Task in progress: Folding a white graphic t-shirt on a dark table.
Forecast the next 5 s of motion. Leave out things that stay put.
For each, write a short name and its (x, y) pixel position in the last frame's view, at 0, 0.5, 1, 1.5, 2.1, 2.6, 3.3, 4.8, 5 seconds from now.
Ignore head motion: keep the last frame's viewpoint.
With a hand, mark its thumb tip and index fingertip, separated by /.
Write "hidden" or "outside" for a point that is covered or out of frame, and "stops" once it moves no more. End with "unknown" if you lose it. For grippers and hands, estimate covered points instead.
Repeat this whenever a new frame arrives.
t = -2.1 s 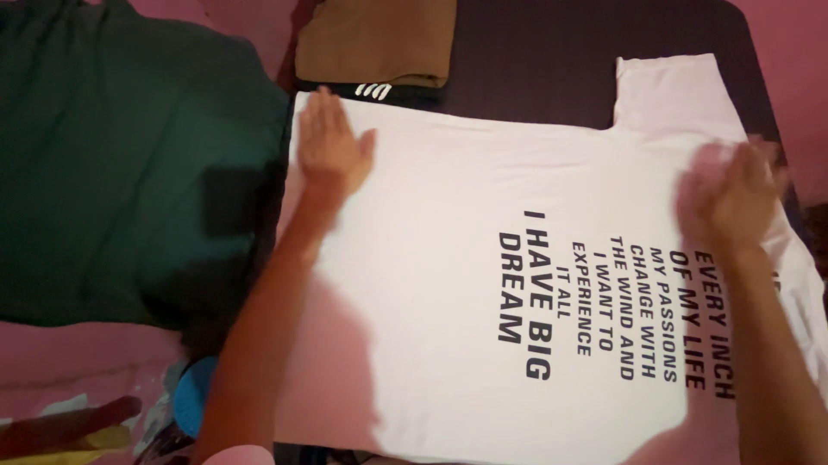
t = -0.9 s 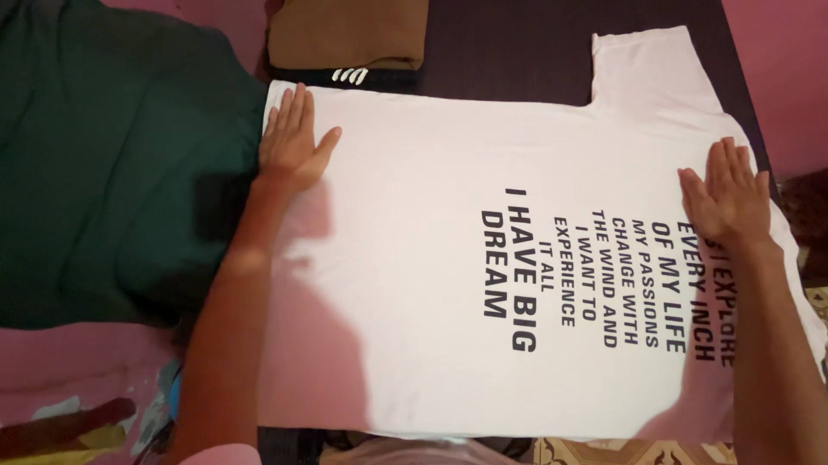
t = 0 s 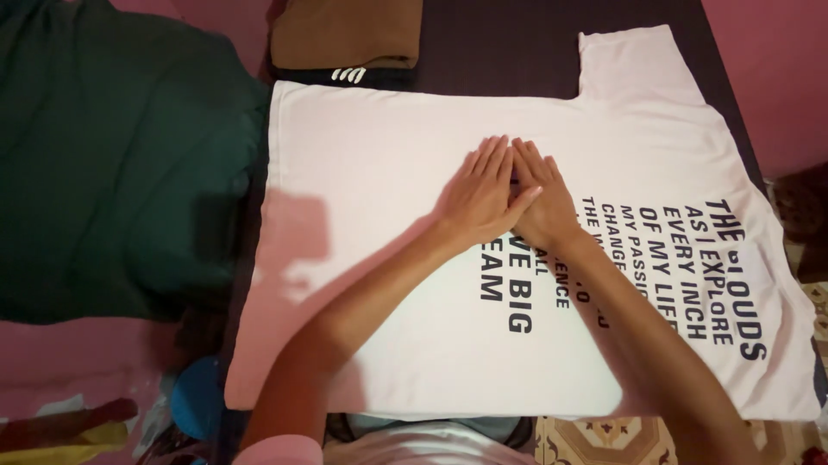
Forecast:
left hand: (539, 193)/(511, 147) (466, 199)/(440, 150) (337, 187)/(307, 149) (335, 191)/(313, 156) (453, 280)/(433, 225) (321, 266)/(286, 222) (474, 341)/(454, 269) (297, 337)/(253, 292) (344, 291)/(309, 249)
right hand: (505, 196)/(509, 147) (546, 201)/(565, 162) (668, 212)/(693, 180) (667, 210)/(697, 183) (508, 275)/(522, 226) (654, 268)/(683, 231) (516, 323)/(538, 266) (682, 328)/(711, 294) (666, 287)/(691, 263)

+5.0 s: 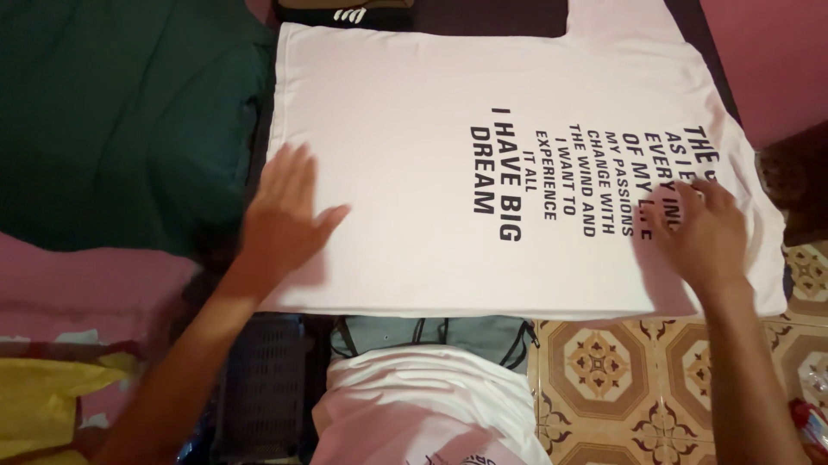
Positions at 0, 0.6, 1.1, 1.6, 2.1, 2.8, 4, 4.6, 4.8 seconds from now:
left hand: (347, 203)/(313, 159) (523, 101)/(500, 67) (485, 93)/(464, 56) (341, 57)/(306, 28) (349, 52)/(328, 23) (350, 53)/(326, 21) (468, 94)/(444, 50) (346, 75)/(311, 41) (349, 70)/(315, 34)
right hand: (649, 208)/(673, 186) (525, 100)/(539, 72) (529, 90)/(546, 64) (628, 82)/(651, 60) (622, 76)/(641, 55) (626, 75)/(640, 62) (520, 94)/(537, 60) (645, 108)/(670, 87) (641, 100)/(666, 80)

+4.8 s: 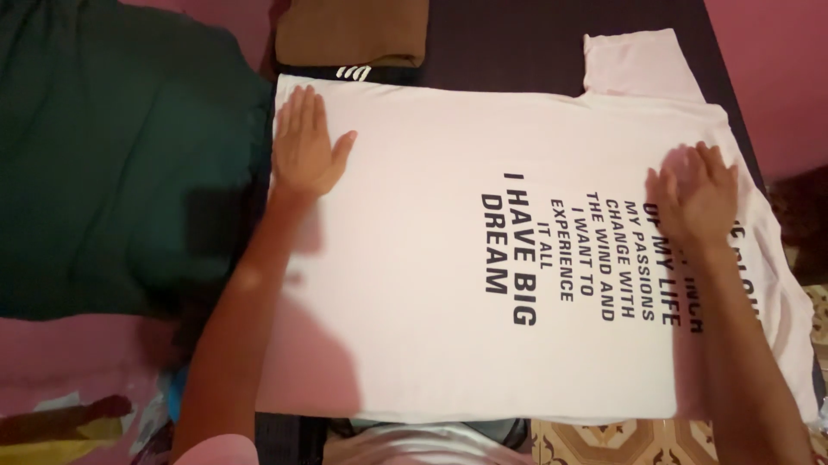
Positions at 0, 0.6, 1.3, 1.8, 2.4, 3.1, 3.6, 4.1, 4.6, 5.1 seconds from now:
left hand: (350, 132)/(314, 95) (496, 236)/(473, 183) (325, 224)/(295, 184) (402, 251)/(373, 202) (444, 331)/(423, 273) (319, 329)/(283, 281) (323, 321)/(286, 277) (490, 239)/(476, 192) (590, 167)/(578, 128) (646, 111)/(632, 74)
right hand: (659, 173)/(685, 151) (504, 229)/(522, 187) (675, 247)/(697, 223) (527, 299)/(555, 245) (492, 327)/(519, 268) (715, 322)/(746, 293) (705, 320)/(740, 294) (641, 253)/(658, 229) (666, 176)/(677, 163) (682, 123)/(711, 94)

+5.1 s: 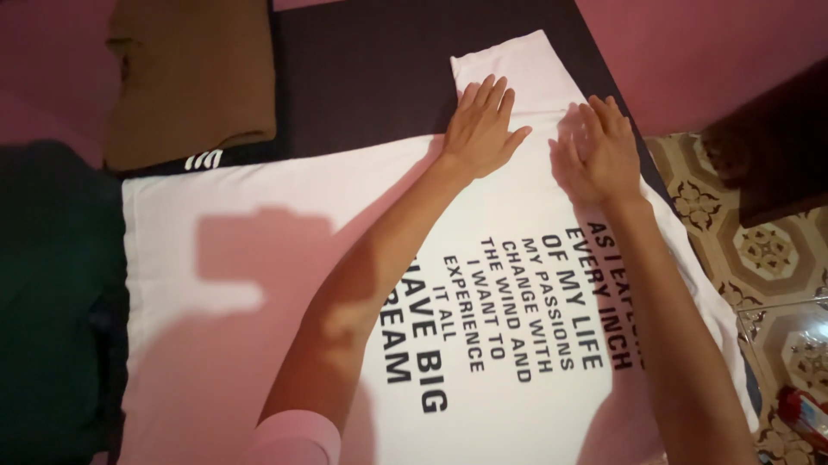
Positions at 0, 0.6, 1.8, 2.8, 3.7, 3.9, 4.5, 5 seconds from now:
white graphic t-shirt: (420, 325) (420, 325) (411, 320) (415, 329) (411, 337) (409, 337) (405, 331) (408, 330)
left hand: (527, 127)/(505, 90) (520, 98)/(493, 81) (489, 49)/(497, 44) (570, 151)/(571, 154) (604, 266)/(612, 265) (585, 284)/(593, 288) (447, 157)/(449, 159) (427, 136)/(442, 130)
right hand: (559, 141)/(578, 106) (555, 139)/(569, 111) (600, 133)/(605, 131) (602, 135)/(608, 130) (609, 133)/(605, 121) (605, 134)/(601, 123) (606, 138)/(604, 125) (614, 132)/(610, 122)

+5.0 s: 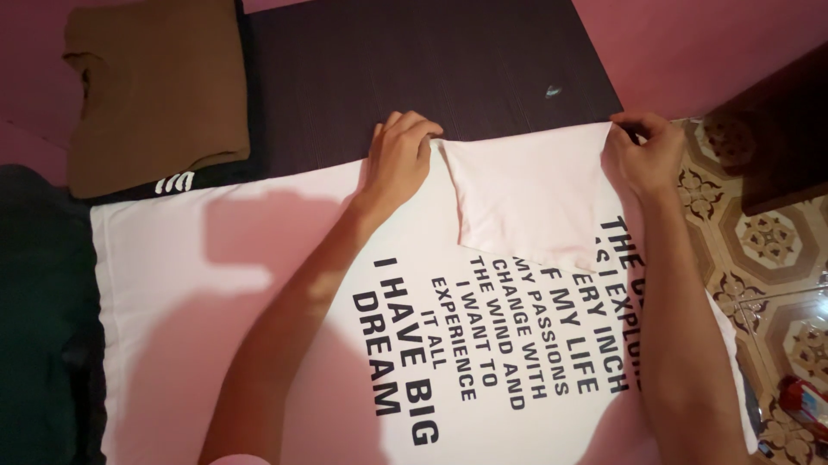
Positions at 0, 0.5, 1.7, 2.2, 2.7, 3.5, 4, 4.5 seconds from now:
left hand: (422, 140)/(437, 133) (501, 184)/(504, 152) (527, 200)/(499, 145) (529, 198)/(500, 144) (527, 195)/(500, 142) (420, 230)/(393, 174) (202, 245)/(148, 212) (180, 213)/(148, 190)
right hand: (619, 133)/(614, 122) (535, 155)/(528, 142) (533, 203)/(548, 162) (546, 219)/(581, 176) (541, 181)/(555, 141) (525, 177)/(545, 136) (528, 178)/(544, 140) (530, 175)/(544, 144)

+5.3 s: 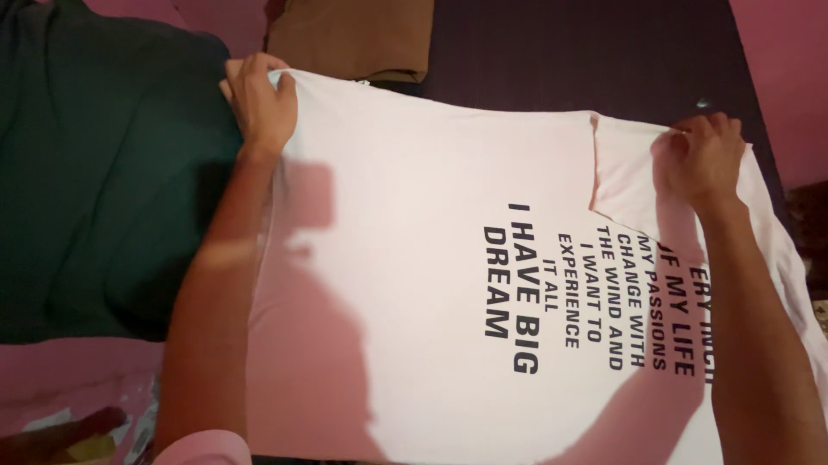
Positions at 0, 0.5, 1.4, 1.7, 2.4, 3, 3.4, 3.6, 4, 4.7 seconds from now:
white graphic t-shirt: (517, 284) (515, 255) (517, 247) stops
left hand: (285, 79)/(285, 71) (266, 46)/(267, 35) (240, 40)/(242, 39) (409, 84)/(413, 43) (551, 158)/(532, 110) (372, 178)/(358, 131) (316, 154)/(288, 121) (347, 151)/(306, 114) (489, 253)/(465, 200) (300, 286)/(253, 246)
right hand: (676, 137)/(678, 133) (694, 105)/(697, 100) (697, 94)/(709, 82) (634, 126)/(630, 117) (601, 143)/(614, 115) (610, 135)/(615, 127) (609, 141)/(629, 120) (566, 182)/(580, 152) (488, 267)/(505, 216) (599, 299)/(623, 258)

